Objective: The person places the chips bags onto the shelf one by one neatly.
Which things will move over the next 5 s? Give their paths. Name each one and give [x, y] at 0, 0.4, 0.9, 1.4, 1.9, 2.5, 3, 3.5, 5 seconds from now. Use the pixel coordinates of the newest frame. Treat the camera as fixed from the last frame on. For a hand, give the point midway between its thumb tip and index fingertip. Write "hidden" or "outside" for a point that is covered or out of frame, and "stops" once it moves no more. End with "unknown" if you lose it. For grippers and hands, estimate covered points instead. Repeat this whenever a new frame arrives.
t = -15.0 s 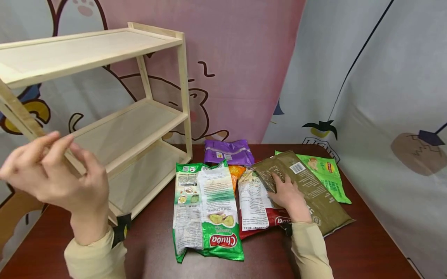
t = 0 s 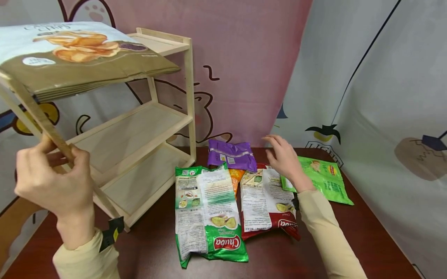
light green Lay's chips bag: [317, 180] [317, 180] [313, 177] [314, 177] [312, 175] [291, 166] [267, 172] [268, 174] [287, 158]
right hand: [270, 145] [293, 164] [297, 180] [302, 183] [307, 174] [297, 167] [287, 181] [295, 176] [310, 149]

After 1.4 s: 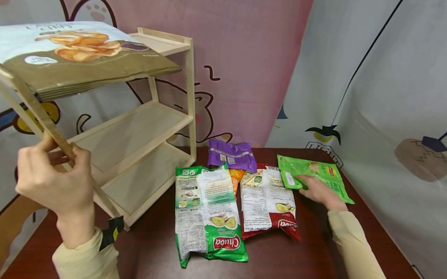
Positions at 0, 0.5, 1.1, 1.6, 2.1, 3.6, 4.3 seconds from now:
light green Lay's chips bag: [314, 177] [312, 175] [291, 166] [267, 173] [268, 175] [287, 159] [260, 161]
right hand: [302, 183] [307, 175] [297, 168] [287, 181] [295, 177] [310, 150] [269, 161]

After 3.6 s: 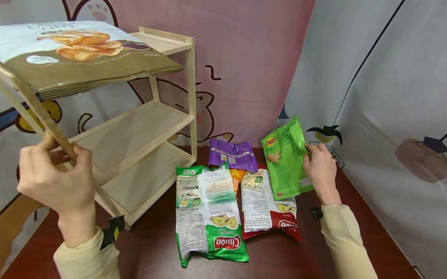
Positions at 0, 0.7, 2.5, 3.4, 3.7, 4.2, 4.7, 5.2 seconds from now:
light green Lay's chips bag: [288, 159] [261, 161] [249, 180] [250, 178] [251, 174] [250, 161] [248, 142] [248, 116]
right hand: [311, 150] [269, 161] [265, 179] [273, 172] [276, 164] [276, 152] [278, 138] [283, 112]

